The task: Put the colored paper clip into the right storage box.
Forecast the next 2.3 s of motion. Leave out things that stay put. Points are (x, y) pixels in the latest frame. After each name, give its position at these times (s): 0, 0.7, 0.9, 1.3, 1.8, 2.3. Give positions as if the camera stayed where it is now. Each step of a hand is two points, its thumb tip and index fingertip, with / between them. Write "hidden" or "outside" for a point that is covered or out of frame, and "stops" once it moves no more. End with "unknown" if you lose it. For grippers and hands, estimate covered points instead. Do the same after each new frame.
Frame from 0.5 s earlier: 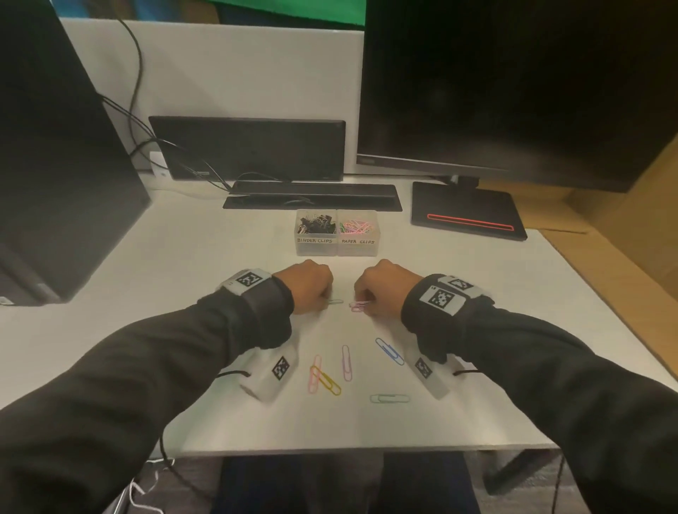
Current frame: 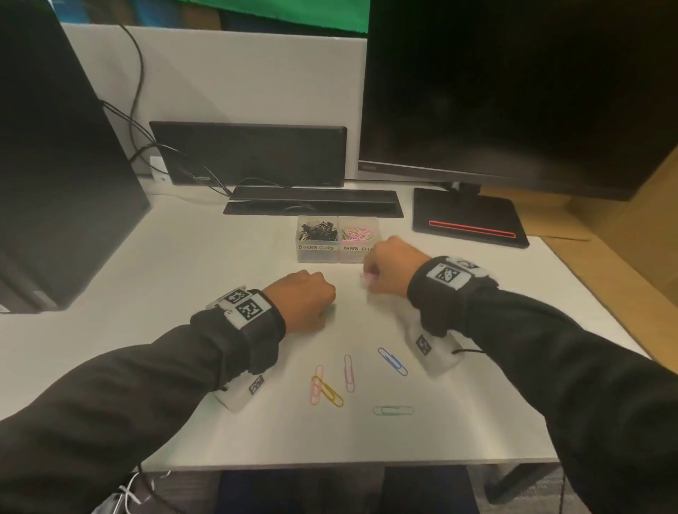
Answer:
pale green paper clip: (352, 268) (373, 209) hidden hidden hidden hidden
bunch of yellow and pink paper clips: (329, 387) (329, 387) (329, 387) (331, 391) (348, 379) (348, 372)
green paper clip: (393, 410) (393, 410) (393, 410) (381, 393) (369, 345) hidden
left hand: (322, 305)/(312, 304) (368, 212)/(361, 216) (368, 216)/(367, 207) (314, 385)/(367, 366) (340, 367)/(337, 369) (332, 367)/(331, 366)
right hand: (372, 278)/(381, 286) (394, 237)/(386, 232) (389, 330)/(386, 304) (385, 398)/(364, 359) (392, 339)/(380, 349) (371, 234)/(360, 236)

